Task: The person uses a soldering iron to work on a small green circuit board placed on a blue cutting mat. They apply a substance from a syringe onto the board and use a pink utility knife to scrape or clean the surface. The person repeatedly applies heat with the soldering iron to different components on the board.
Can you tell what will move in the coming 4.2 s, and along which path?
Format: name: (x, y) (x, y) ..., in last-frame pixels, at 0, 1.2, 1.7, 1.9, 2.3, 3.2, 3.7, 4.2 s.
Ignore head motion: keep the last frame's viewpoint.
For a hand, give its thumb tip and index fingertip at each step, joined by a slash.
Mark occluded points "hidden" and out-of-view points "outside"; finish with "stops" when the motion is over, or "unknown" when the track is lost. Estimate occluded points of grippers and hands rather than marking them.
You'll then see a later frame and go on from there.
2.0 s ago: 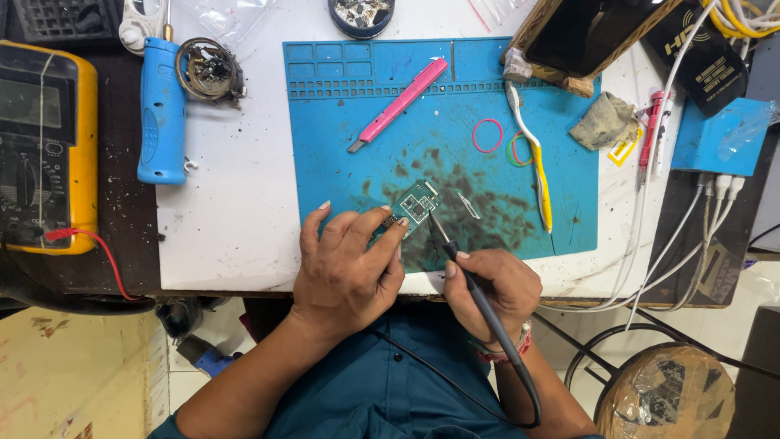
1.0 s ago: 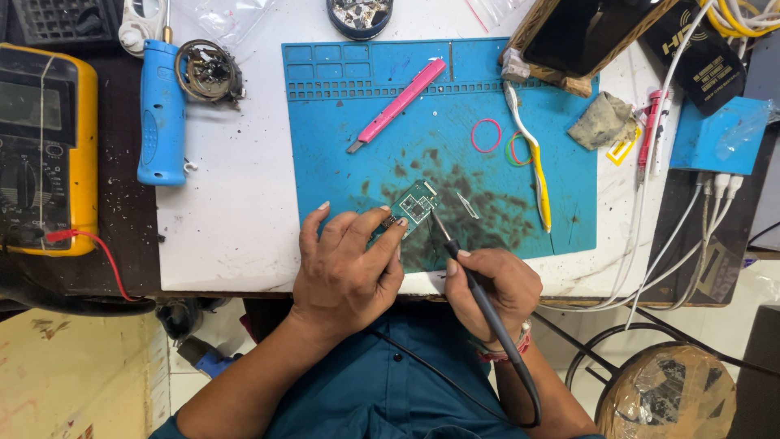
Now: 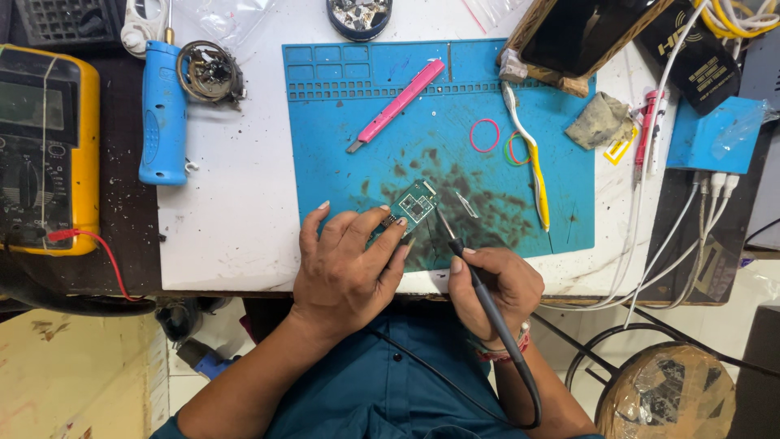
small green circuit board: (405, 217) (405, 217) (405, 217) (405, 217) (404, 218) (394, 197) stops
left hand: (402, 252)/(399, 221) (399, 252)/(401, 222) (399, 252)/(401, 223) (398, 253)/(400, 223) (398, 253)/(400, 223) (381, 224)/(406, 197) (407, 254)/(415, 222) (409, 253)/(417, 220)

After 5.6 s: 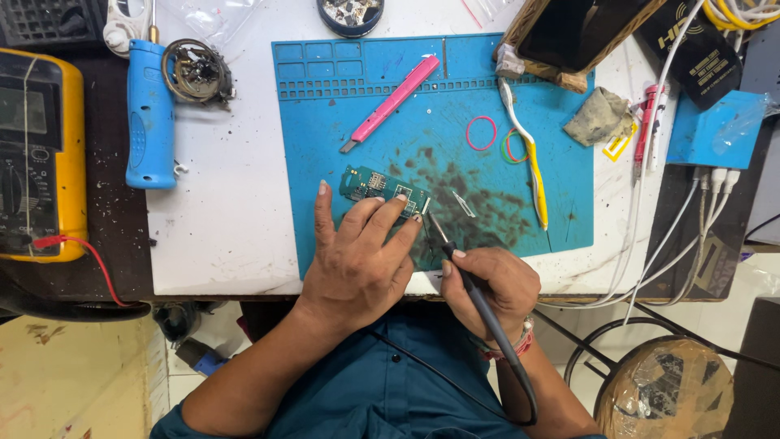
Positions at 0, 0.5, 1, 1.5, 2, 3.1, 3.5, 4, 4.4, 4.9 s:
black soldering iron: (470, 285) (470, 287) (469, 287) (474, 286) (473, 261) (466, 285) stops
left hand: (407, 251)/(415, 219) (407, 252)/(415, 218) (407, 251)/(415, 219) (408, 251)/(416, 219) (401, 247)/(368, 198) (380, 245)/(379, 217) (389, 247)/(386, 222) stops
right hand: (448, 263)/(459, 254) (448, 264)/(459, 255) (448, 265)/(457, 256) (454, 262)/(465, 253) (445, 239)/(453, 211) (441, 265)/(448, 252) (435, 267)/(442, 254) stops

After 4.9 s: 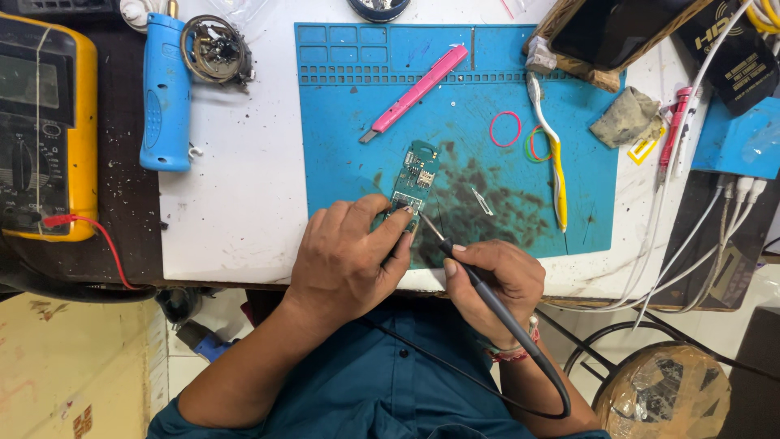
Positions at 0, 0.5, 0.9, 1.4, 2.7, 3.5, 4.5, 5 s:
black soldering iron: (477, 283) (477, 280) (478, 279) (488, 277) (472, 281) (469, 267) (470, 282) (469, 283)
small green circuit board: (412, 183) (413, 184) (413, 184) (417, 185) (430, 208) (421, 215) stops
right hand: (451, 260)/(460, 249) (452, 257)/(461, 247) (452, 258)/(460, 247) (465, 255)/(474, 244) (449, 258)/(459, 250) (438, 252)/(459, 218) (450, 266)/(458, 253) (449, 268)/(457, 256)

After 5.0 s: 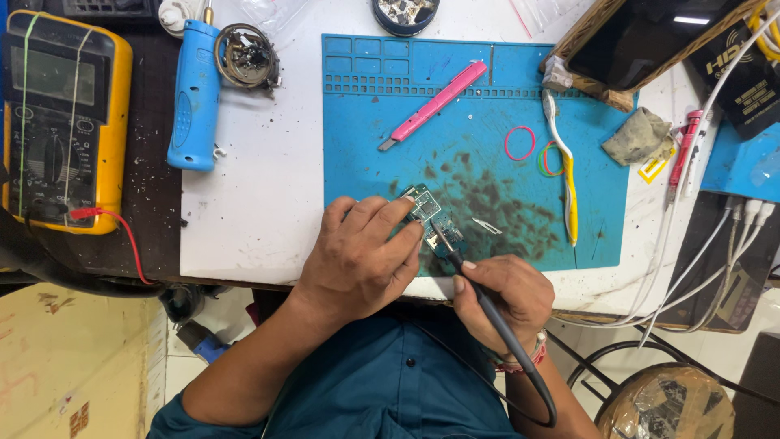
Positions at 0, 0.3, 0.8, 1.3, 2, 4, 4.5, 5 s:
black soldering iron: (479, 294) (479, 294) (479, 295) (481, 293) (495, 283) hidden hidden hidden
right hand: (459, 278)/(468, 267) (461, 276)/(469, 265) (460, 278)/(470, 265) (463, 273)/(472, 262) (479, 260)/(490, 249) (458, 267)/(477, 252) (451, 265)/(468, 249) (453, 267)/(467, 253)

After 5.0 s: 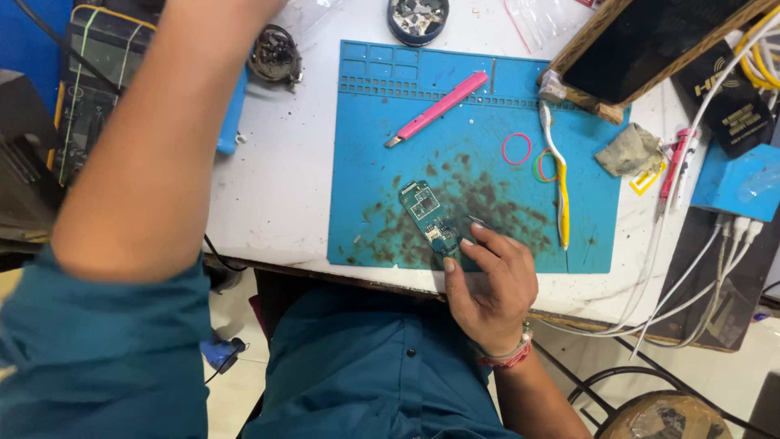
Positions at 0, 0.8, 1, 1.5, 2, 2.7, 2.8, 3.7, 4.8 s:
pink utility knife: (439, 107) (439, 107) (439, 107) (424, 123) (461, 177) (459, 189) (462, 191) (460, 231) hidden
white and green paste tube: hidden (330, 73) (347, 152) (366, 175) (382, 186) (386, 192) (389, 192) (369, 149) (369, 149)
right hand: (452, 259)/(467, 244) (525, 236)/(548, 217) (492, 181)/(507, 147) (425, 142)/(412, 121) (448, 184)/(444, 154) (453, 196)/(449, 171) (457, 198)/(454, 173) (461, 245)/(452, 221) (474, 231)/(451, 208)

